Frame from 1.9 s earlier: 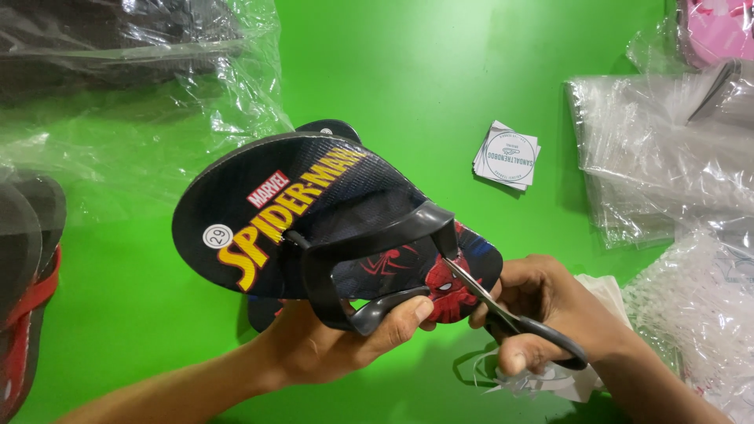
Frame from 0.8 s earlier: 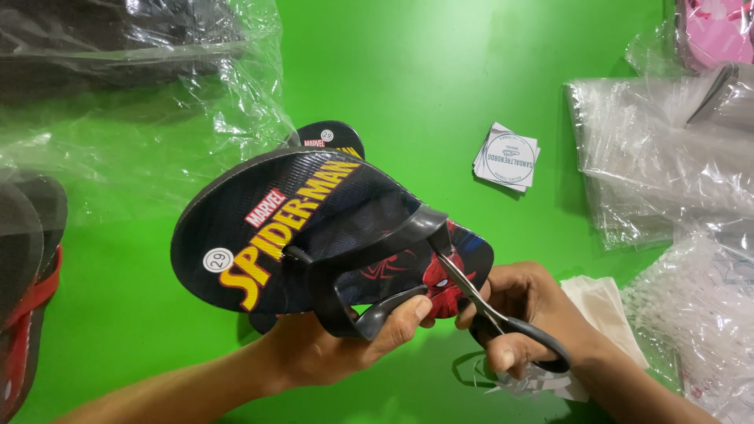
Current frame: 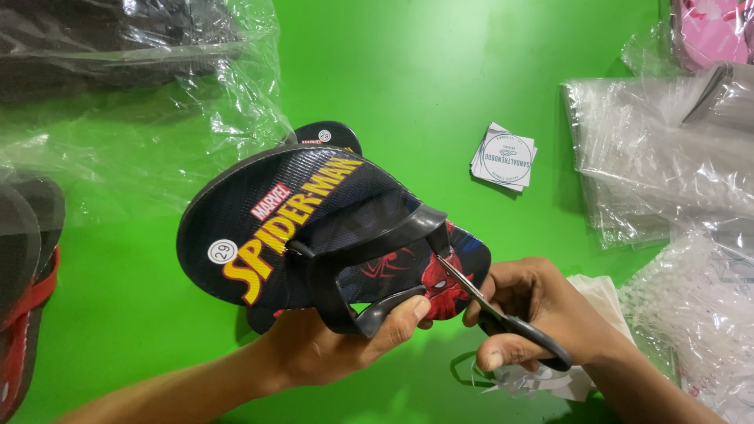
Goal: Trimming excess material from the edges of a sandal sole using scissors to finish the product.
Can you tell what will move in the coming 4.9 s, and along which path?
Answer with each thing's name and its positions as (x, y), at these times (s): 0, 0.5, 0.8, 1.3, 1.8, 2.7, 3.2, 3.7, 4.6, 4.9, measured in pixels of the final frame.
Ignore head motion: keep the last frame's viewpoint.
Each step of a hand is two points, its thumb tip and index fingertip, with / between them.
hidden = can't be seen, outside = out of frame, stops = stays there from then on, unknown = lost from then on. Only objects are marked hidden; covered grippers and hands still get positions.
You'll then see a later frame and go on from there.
black Spider-Man flip-flop: (336, 238) (332, 217) (348, 218) (363, 213) (355, 199) (360, 217) (387, 204) (407, 209) (418, 211) (428, 217)
black-handled scissors: (500, 318) (513, 312) (534, 309) (553, 302) (555, 270) (539, 285) (525, 273) (520, 268) (515, 264) (513, 266)
left hand: (414, 319)/(428, 297) (408, 299)/(419, 279) (417, 295)/(421, 312) (421, 290)/(422, 284) (413, 280)/(404, 285) (397, 279)/(403, 238) (413, 284)/(398, 285) (420, 300)/(394, 296) (424, 327)/(399, 301) (421, 333)/(400, 298)
right hand: (482, 362)/(471, 329) (495, 357)/(484, 322) (475, 309)/(517, 264) (496, 293)/(514, 262) (496, 283)/(518, 242) (482, 292)/(507, 254) (471, 289)/(484, 255) (469, 284)/(482, 254) stops

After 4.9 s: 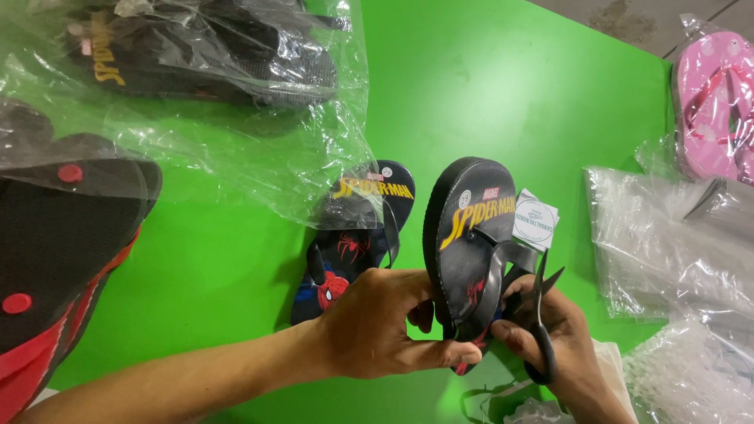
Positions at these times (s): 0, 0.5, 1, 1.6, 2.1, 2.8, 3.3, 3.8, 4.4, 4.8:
black Spider-Man flip-flop: (474, 259) (483, 259) (474, 245) (459, 249) (454, 273) (464, 307) (469, 320) (475, 333) (484, 325) (484, 317)
black-handled scissors: (537, 318) (537, 332) (563, 323) (559, 347) (583, 318) (603, 351) (631, 385) (629, 335) (608, 283) (614, 286)
left hand: (473, 354)/(452, 322) (469, 340)/(454, 324) (436, 289)/(445, 225) (437, 265)/(402, 164) (417, 238)/(385, 190) (425, 252)/(400, 211) (431, 269)/(413, 216) (405, 306)/(446, 230) (422, 328)/(456, 246) (439, 289)/(445, 244)
right hand: (500, 327)/(505, 303) (491, 332)/(502, 305) (517, 317)/(533, 295) (516, 333)/(535, 311) (536, 326)/(537, 300) (550, 379)/(548, 342) (555, 410)/(567, 375) (588, 360)/(570, 337) (573, 306)/(573, 286) (565, 307)/(573, 292)

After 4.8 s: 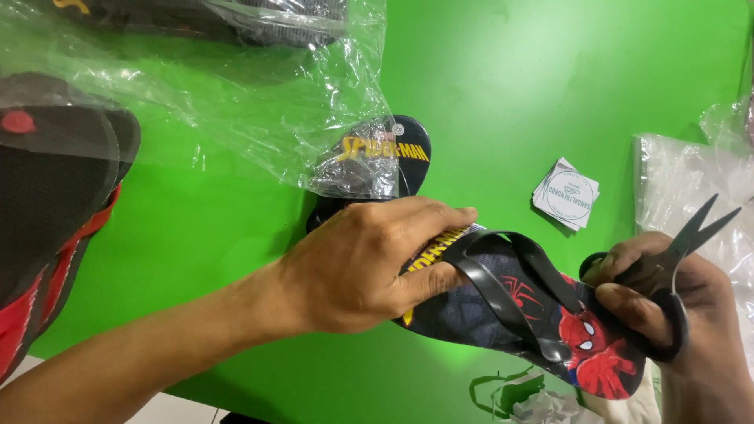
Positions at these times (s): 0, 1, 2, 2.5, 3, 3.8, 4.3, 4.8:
black Spider-Man flip-flop: (509, 302) (532, 229) (525, 226) (479, 249) (431, 190) (454, 204) (448, 200) (449, 194)
black-handled scissors: (666, 273) (577, 286) (598, 316) (610, 285) (575, 355) (543, 354) (543, 351) (555, 354)
left hand: (464, 272)/(472, 217) (491, 307)/(436, 234) (495, 306)/(456, 299) (509, 316)/(536, 274) (482, 259)/(463, 278) (487, 287)/(446, 312) (488, 289)/(445, 311) (486, 270)/(449, 155)
right hand: (602, 293)/(613, 277) (512, 299)/(515, 275) (542, 314)/(573, 255) (541, 305)/(532, 249) (578, 399)/(505, 353) (561, 387)/(501, 388) (541, 376)/(498, 373) (551, 400)/(511, 360)

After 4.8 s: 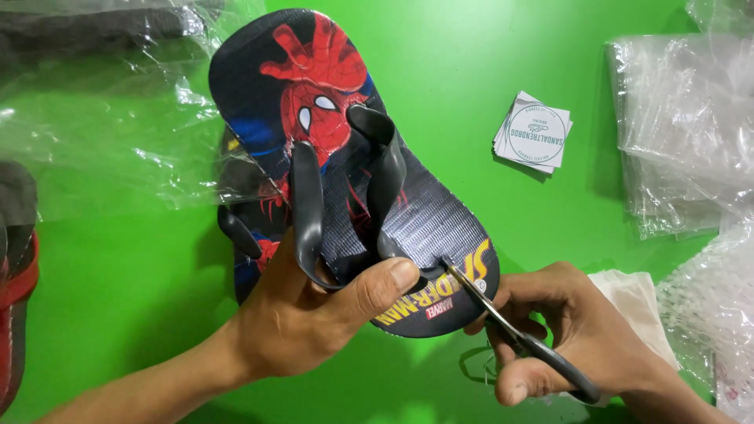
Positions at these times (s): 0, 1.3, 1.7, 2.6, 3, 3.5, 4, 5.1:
black Spider-Man flip-flop: (351, 183) (340, 180) (344, 178) (363, 181) (390, 198) (405, 211) (399, 199) (371, 174)
black-handled scissors: (516, 333) (516, 340) (512, 338) (514, 352) (499, 357) (488, 357) (494, 358) (486, 337)
left hand: (407, 265)/(349, 134) (405, 281)/(414, 210) (406, 279)/(355, 290) (397, 284)/(391, 275) (388, 298)/(336, 302) (377, 305)/(330, 315) (379, 289)/(320, 285) (401, 285)/(371, 292)
right hand: (506, 395)/(477, 342) (519, 399)/(485, 368) (506, 392)/(490, 368) (511, 415)/(486, 386) (487, 409)/(472, 386) (458, 410)/(474, 387) (477, 417)/(471, 388) (497, 365)/(456, 372)

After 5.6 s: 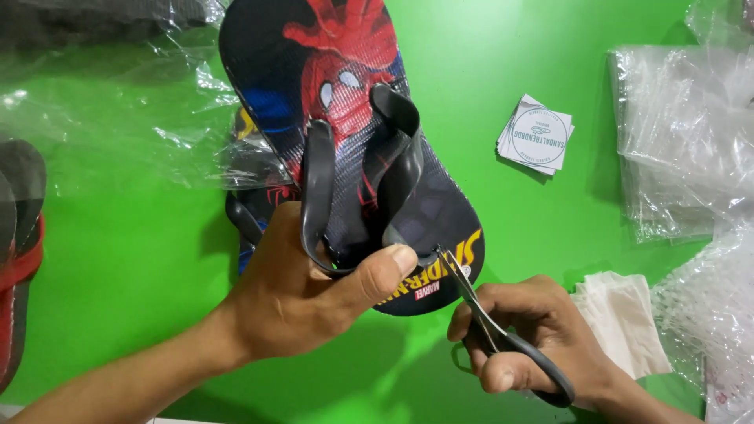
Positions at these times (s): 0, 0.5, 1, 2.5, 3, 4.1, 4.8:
black Spider-Man flip-flop: (359, 163) (362, 163) (348, 150) (361, 162) (362, 157) (337, 137) (410, 190)
black-handled scissors: (497, 330) (503, 327) (502, 336) (476, 271) (484, 272) (524, 287) (520, 259)
left hand: (412, 245)/(427, 222) (408, 243)/(427, 203) (403, 241)/(419, 185) (410, 227)/(410, 243) (409, 229)/(418, 218) (394, 224)/(408, 165) (437, 323)/(450, 289)
right hand: (489, 380)/(458, 347) (519, 384)/(469, 351) (457, 368)/(470, 338) (466, 272)/(496, 262) (465, 271)/(495, 269) (485, 302)/(506, 270) (473, 283)/(481, 258)

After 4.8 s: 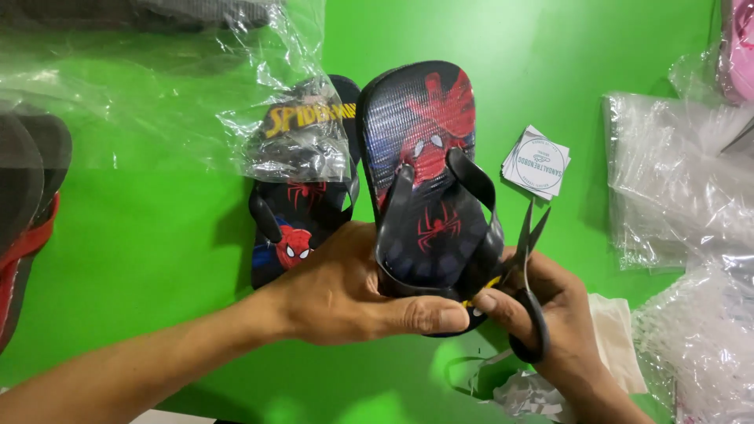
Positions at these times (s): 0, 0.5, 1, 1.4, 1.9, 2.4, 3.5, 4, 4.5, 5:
black Spider-Man flip-flop: (430, 203) (461, 196) (447, 212) (454, 223) (402, 304) (391, 320) (379, 334) (368, 344) (365, 348) (362, 350)
black-handled scissors: (522, 277) (531, 280) (524, 283) (510, 314) (557, 335) (512, 345) (507, 351) (499, 357) stops
left hand: (462, 323)/(469, 295) (430, 275)/(458, 248) (437, 300)/(450, 243) (410, 302)/(456, 214) (423, 273)/(428, 245) (419, 294)/(404, 284) (404, 309)/(397, 307) (390, 323)/(368, 325) (394, 322)/(389, 322) (386, 324)/(378, 320)
right hand: (477, 296)/(484, 273) (486, 293)/(486, 267) (484, 300)/(481, 269) (463, 323)/(465, 304) (530, 375)/(514, 343) (493, 391)/(495, 345) (484, 399)/(493, 357) (492, 398)/(486, 371) (478, 411)/(486, 378) (494, 400)/(488, 371)

